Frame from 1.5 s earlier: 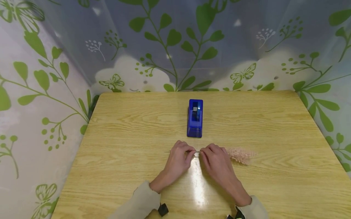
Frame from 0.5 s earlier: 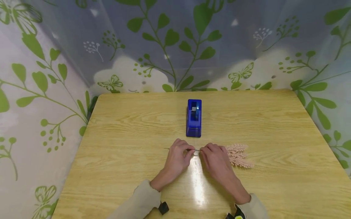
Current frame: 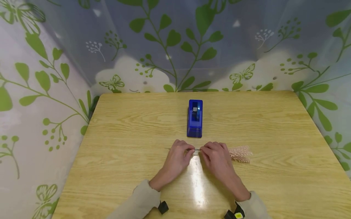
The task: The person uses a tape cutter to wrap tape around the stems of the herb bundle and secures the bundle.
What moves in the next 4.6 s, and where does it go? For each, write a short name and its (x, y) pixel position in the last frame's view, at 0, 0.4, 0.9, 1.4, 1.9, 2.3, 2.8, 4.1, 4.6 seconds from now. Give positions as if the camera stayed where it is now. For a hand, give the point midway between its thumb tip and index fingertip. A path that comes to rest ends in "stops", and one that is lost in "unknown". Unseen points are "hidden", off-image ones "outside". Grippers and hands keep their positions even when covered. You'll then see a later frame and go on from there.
left hand: (193, 148) (192, 146) (193, 146) (193, 146) (193, 145) (193, 145) (193, 144) (192, 142) (192, 141)

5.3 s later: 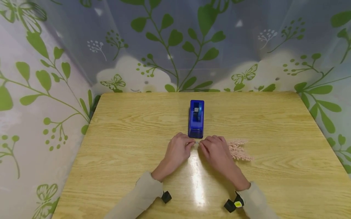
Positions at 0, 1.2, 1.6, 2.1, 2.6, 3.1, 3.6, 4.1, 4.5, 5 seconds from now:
pale pink dried herb bundle: (234, 150) (233, 145) (234, 142) (233, 142) (234, 144) (235, 140) stops
left hand: (193, 141) (193, 139) (194, 138) (194, 138) (194, 137) (194, 135) (193, 134) (195, 131) stops
right hand: (199, 143) (198, 139) (199, 138) (201, 139) (199, 137) (200, 136) stops

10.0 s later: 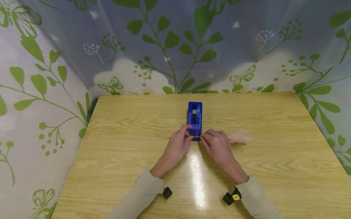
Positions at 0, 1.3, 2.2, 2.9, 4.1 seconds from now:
pale pink dried herb bundle: (234, 138) (234, 137) (235, 142) (234, 141) (238, 150)
left hand: (192, 131) (194, 133) (194, 133) (191, 133) (194, 143)
right hand: (200, 136) (200, 134) (200, 136) (199, 137) (201, 145)

